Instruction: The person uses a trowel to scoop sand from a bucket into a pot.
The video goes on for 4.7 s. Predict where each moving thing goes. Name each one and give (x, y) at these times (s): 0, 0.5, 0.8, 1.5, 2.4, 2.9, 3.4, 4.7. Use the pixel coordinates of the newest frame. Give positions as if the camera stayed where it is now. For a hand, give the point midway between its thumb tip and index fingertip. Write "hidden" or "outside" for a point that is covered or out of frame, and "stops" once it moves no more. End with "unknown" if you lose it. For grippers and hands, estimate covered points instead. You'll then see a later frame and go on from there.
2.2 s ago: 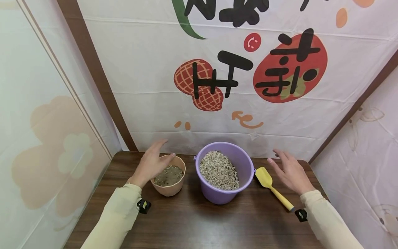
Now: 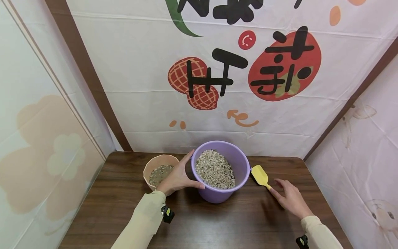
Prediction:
yellow plastic trowel: (268, 186) (268, 186) (268, 186) (268, 186) (271, 184) (274, 182) (277, 170) (259, 161)
right hand: (264, 183) (269, 193) (268, 195) (269, 196) (273, 188) (276, 184) (279, 174) (265, 165)

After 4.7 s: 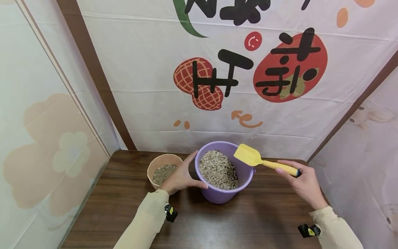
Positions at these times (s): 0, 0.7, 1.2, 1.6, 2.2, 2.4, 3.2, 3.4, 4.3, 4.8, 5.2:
yellow plastic trowel: (264, 163) (252, 164) (244, 164) (237, 164) (233, 162) (229, 162) stops
right hand: (269, 166) (254, 164) (245, 164) (238, 163) (232, 162) (230, 162) (229, 163) (228, 162) stops

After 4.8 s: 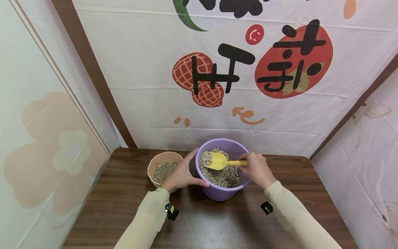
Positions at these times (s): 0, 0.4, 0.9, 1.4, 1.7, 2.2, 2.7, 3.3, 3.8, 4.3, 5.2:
yellow plastic trowel: (228, 163) (228, 163) (227, 164) (228, 163) (228, 162) (233, 161) (240, 158) (245, 157) stops
right hand: (229, 164) (228, 164) (228, 164) (229, 163) (230, 162) (236, 160) (244, 158) (250, 157) stops

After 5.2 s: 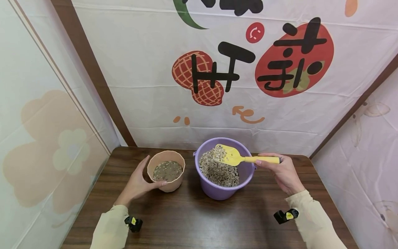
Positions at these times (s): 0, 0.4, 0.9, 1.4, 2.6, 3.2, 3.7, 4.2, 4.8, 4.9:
yellow plastic trowel: (244, 159) (243, 159) (231, 158) (208, 156) (181, 160) (181, 165) (183, 164) (188, 159) (210, 150) (215, 149)
right hand: (249, 159) (247, 159) (234, 157) (211, 154) (179, 155) (178, 162) (180, 161) (186, 156) (211, 147) (216, 146)

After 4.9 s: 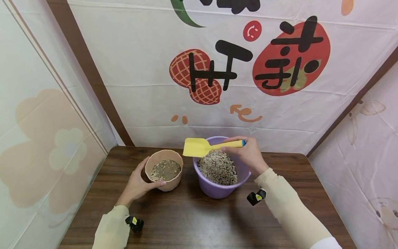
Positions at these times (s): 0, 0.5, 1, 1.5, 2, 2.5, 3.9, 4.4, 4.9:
yellow plastic trowel: (213, 147) (235, 147) (247, 154) (246, 155) (247, 155) (246, 156) (250, 153) (234, 159) (228, 159)
right hand: (214, 145) (237, 146) (249, 153) (249, 153) (249, 154) (249, 155) (250, 152) (234, 155) (227, 156)

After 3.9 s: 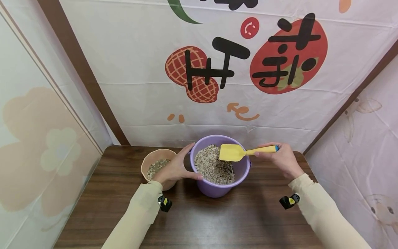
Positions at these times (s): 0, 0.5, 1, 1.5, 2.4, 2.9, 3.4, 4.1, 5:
yellow plastic trowel: (248, 152) (231, 158) (225, 158) (223, 158) (240, 157) (240, 158) (240, 159) (238, 159) (214, 152)
right hand: (248, 151) (231, 154) (225, 155) (222, 155) (242, 155) (243, 157) (243, 158) (241, 158) (217, 151)

